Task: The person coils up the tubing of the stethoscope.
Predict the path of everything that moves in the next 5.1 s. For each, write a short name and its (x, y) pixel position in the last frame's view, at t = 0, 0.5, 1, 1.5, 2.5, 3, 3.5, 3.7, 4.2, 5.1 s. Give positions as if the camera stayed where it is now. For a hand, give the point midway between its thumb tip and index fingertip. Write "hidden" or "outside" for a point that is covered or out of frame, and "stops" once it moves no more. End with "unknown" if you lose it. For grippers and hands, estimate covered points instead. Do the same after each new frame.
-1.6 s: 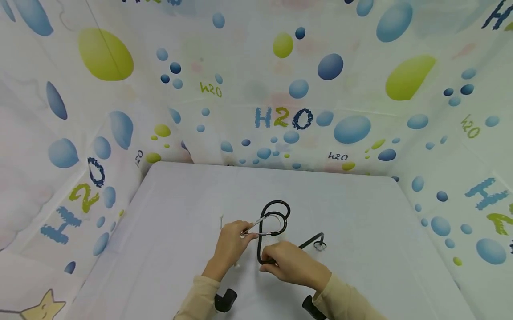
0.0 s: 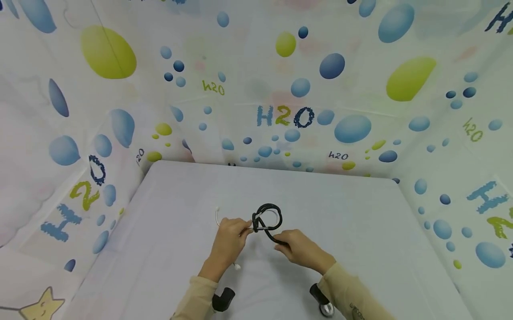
black stethoscope: (259, 225) (268, 238) (276, 242) (269, 232) (262, 229) (267, 239) (269, 244) (272, 245) (263, 228) (259, 227)
left hand: (247, 227) (255, 241) (261, 245) (256, 237) (248, 235) (253, 242) (253, 248) (256, 248) (249, 234) (245, 234)
right hand: (267, 244) (265, 238) (269, 223) (267, 229) (264, 245) (266, 234) (275, 221) (274, 219) (268, 235) (267, 240)

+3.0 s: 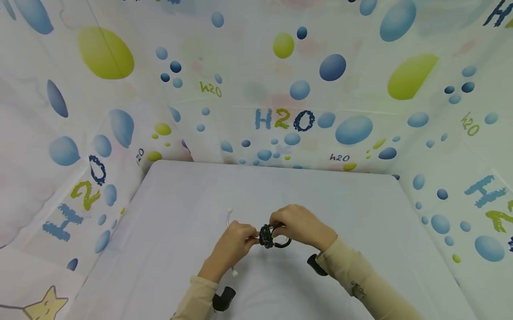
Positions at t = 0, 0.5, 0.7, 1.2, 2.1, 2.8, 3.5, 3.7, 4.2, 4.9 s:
black stethoscope: (267, 236) (269, 241) (272, 242) (263, 226) (259, 224) (261, 222) (267, 226) (268, 226) (268, 225) (269, 222)
left hand: (253, 240) (253, 246) (256, 246) (249, 232) (245, 231) (247, 229) (252, 234) (252, 234) (252, 233) (254, 230)
right hand: (266, 231) (275, 219) (274, 216) (268, 232) (267, 237) (264, 236) (271, 218) (271, 219) (271, 219) (273, 212)

